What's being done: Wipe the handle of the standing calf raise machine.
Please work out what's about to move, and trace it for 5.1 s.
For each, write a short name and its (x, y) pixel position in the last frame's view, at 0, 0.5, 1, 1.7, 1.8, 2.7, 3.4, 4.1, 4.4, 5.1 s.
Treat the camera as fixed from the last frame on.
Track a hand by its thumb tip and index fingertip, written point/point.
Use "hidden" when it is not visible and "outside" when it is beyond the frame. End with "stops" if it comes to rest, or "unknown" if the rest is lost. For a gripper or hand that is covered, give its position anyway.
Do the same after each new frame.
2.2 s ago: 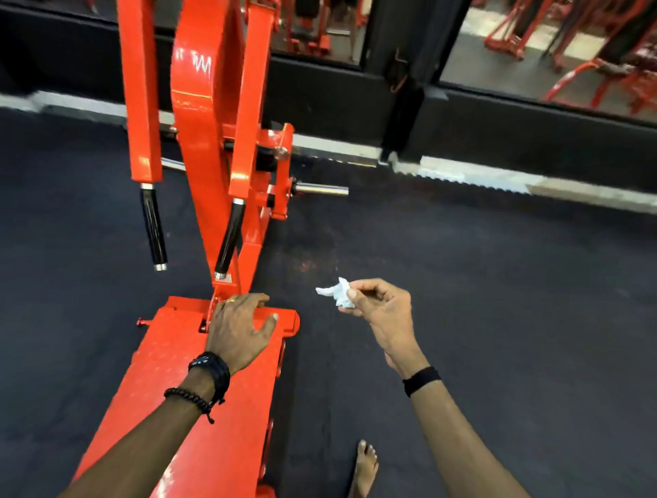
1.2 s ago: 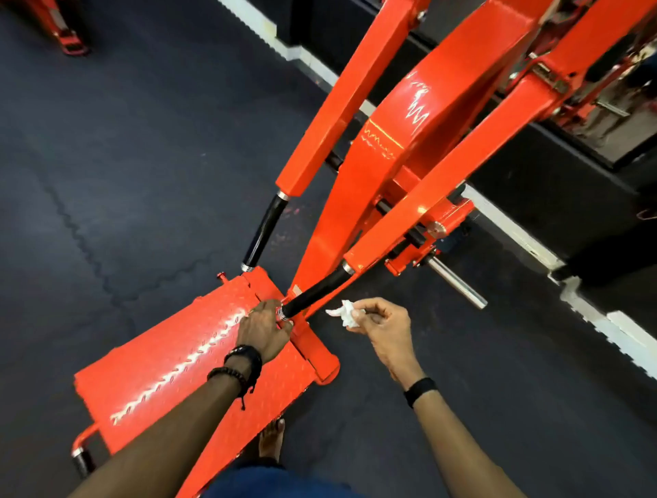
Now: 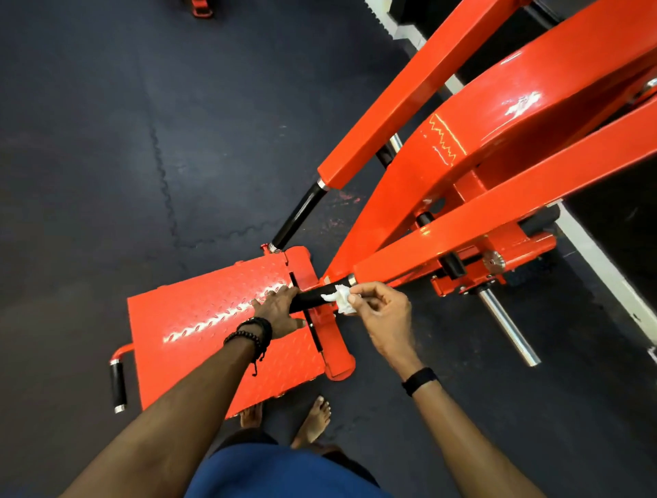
crumpled white wipe: (341, 298) (305, 303) (284, 294) (108, 317) (225, 283) (187, 308) (125, 355) (120, 302) (240, 262) (218, 276)
red lever arm with black handle: (441, 236) (404, 248) (316, 259) (237, 267) (230, 267) (239, 275) (247, 273) (243, 269) (240, 265) (254, 267)
left hand: (304, 323)/(298, 296) (245, 335)/(245, 318) (167, 349)/(170, 319) (57, 372)/(86, 316) (48, 370)/(84, 316) (65, 365)/(91, 314) (68, 366)/(89, 314) (73, 365)/(84, 317) (56, 367)/(84, 319) (86, 357)/(94, 319)
right hand: (351, 299)/(350, 294) (319, 311)/(315, 301) (303, 312)/(298, 292) (144, 324)/(126, 307) (240, 295)/(230, 277) (175, 331)/(151, 326) (123, 351)/(104, 359) (131, 320)/(123, 301) (241, 260)/(251, 260) (194, 257)/(223, 265)

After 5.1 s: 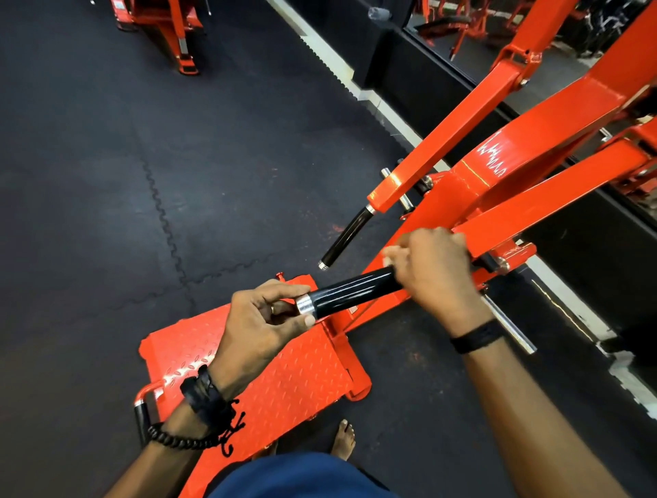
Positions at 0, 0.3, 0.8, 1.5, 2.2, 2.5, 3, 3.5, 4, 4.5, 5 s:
crumpled white wipe: (389, 259) (332, 279) (363, 272) (351, 316) (395, 264) (325, 282) (413, 255) (439, 275) (400, 290) (344, 301) (307, 305)
red lever arm with black handle: (493, 226) (493, 229) (487, 232) (485, 236) stops
right hand: (377, 245)/(385, 252) (325, 279)/(327, 280) (362, 288)/(359, 288) (352, 317)/(358, 313) (393, 296)/(402, 272) (313, 322)/(318, 300) (398, 295)/(404, 274) (438, 280)/(443, 273) (408, 295)/(415, 284) (335, 313)/(335, 308) (315, 298)/(322, 304)

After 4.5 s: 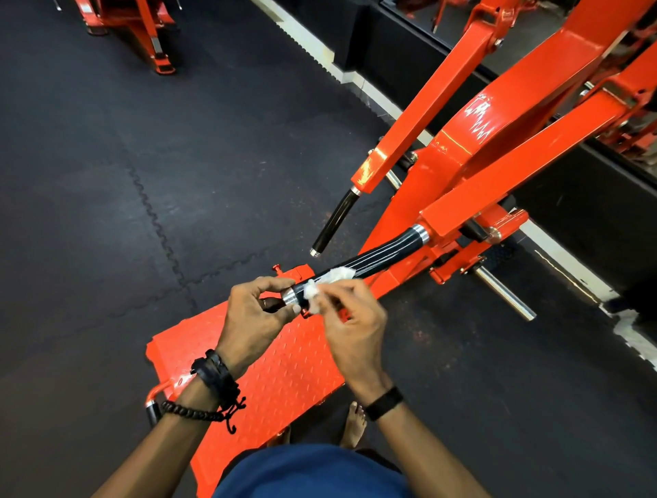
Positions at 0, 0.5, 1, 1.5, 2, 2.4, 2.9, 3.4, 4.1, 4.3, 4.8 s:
crumpled white wipe: (325, 282) (290, 290) (306, 277) (414, 265) (395, 285) (433, 303) (538, 319) outside outside (656, 254) (623, 225)
red lever arm with black handle: (461, 204) (460, 203) (461, 209) (474, 203) (468, 213) (471, 210) (489, 201) (489, 201) hidden hidden hidden
left hand: (299, 310)/(296, 288) (299, 315)/(283, 279) (299, 321)/(283, 280) (304, 314)/(320, 302) (336, 319)/(340, 301) (353, 317)/(355, 298) (487, 345)/(484, 325) (609, 332)/(611, 320) (623, 268)/(618, 266) (601, 263)/(598, 261) (596, 239)/(570, 243)
right hand: (318, 295)/(317, 290) (297, 282)/(305, 288) (308, 272)/(318, 276) (419, 252)/(418, 255) (401, 274)/(399, 278) (440, 292)/(439, 295) (558, 311)/(555, 313) outside outside outside (622, 226)/(624, 222)

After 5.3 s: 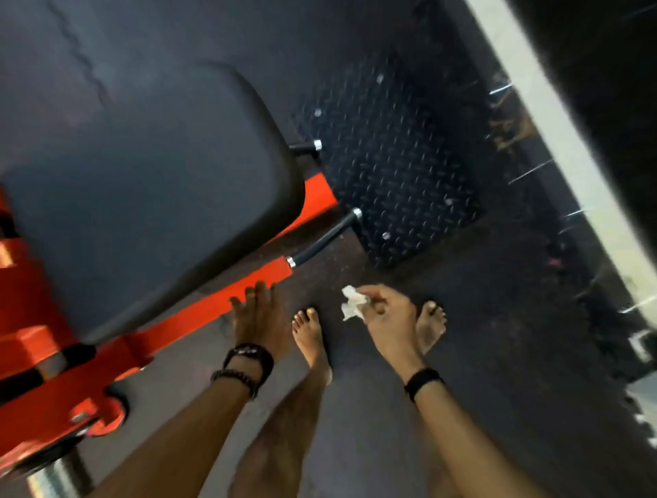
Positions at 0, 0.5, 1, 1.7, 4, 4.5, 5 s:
crumpled white wipe: (353, 302) (316, 249) (340, 222) (335, 222) (326, 228) (349, 231) (348, 218)
left hand: (283, 335)/(267, 298) (282, 278)/(269, 265) stops
right hand: (358, 302)/(349, 290) (320, 254)/(319, 246) (341, 223)/(341, 221) (335, 223)/(336, 222) (342, 240)/(318, 239) (363, 230)/(352, 231) (346, 226)/(345, 219)

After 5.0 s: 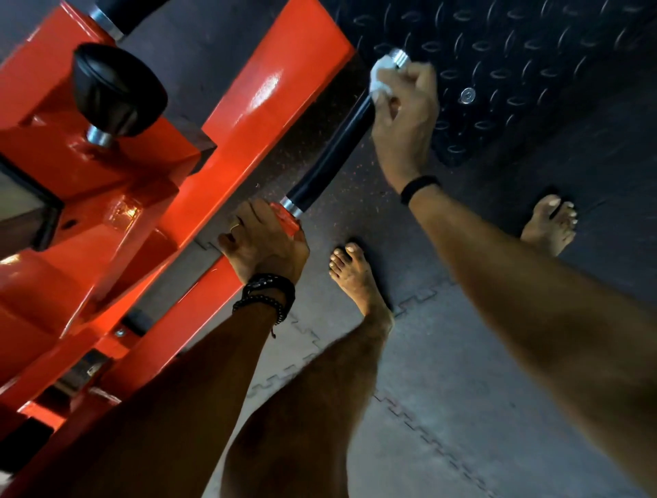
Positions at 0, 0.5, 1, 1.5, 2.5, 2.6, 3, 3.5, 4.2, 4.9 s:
crumpled white wipe: (382, 78) (347, 115) (634, 81) hidden hidden hidden hidden hidden outside outside
left hand: (297, 231)/(258, 211) (296, 230)/(256, 212) (487, 252)/(390, 186) unknown
right hand: (379, 100)/(375, 83) (346, 122)/(356, 122) outside unknown

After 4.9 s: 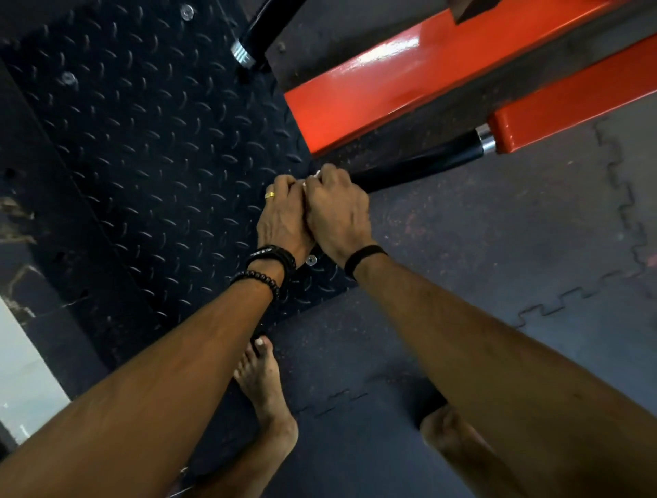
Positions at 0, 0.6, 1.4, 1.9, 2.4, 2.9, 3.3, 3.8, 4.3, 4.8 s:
crumpled white wipe: (313, 177) (335, 169) (399, 170) (442, 171) (488, 167) (394, 163) (338, 175) (417, 189) (451, 172) (346, 239)
left hand: (313, 215)/(307, 193) (303, 224)/(305, 183) (310, 243)/(305, 195) (306, 251)/(308, 201) (306, 259)/(308, 202) (306, 261)/(307, 199) (310, 260)/(308, 197) (307, 260)/(309, 202) (311, 251)/(307, 189) (292, 278)/(290, 242)
right hand: (320, 204)/(319, 202) (351, 180)/(352, 182) (313, 192)/(318, 202) (412, 193)/(423, 177) (469, 177)/(480, 165) (396, 210)/(408, 176) (349, 215)/(352, 205) (398, 202)/(408, 187) (451, 175)/(450, 172) (347, 242)/(353, 248)

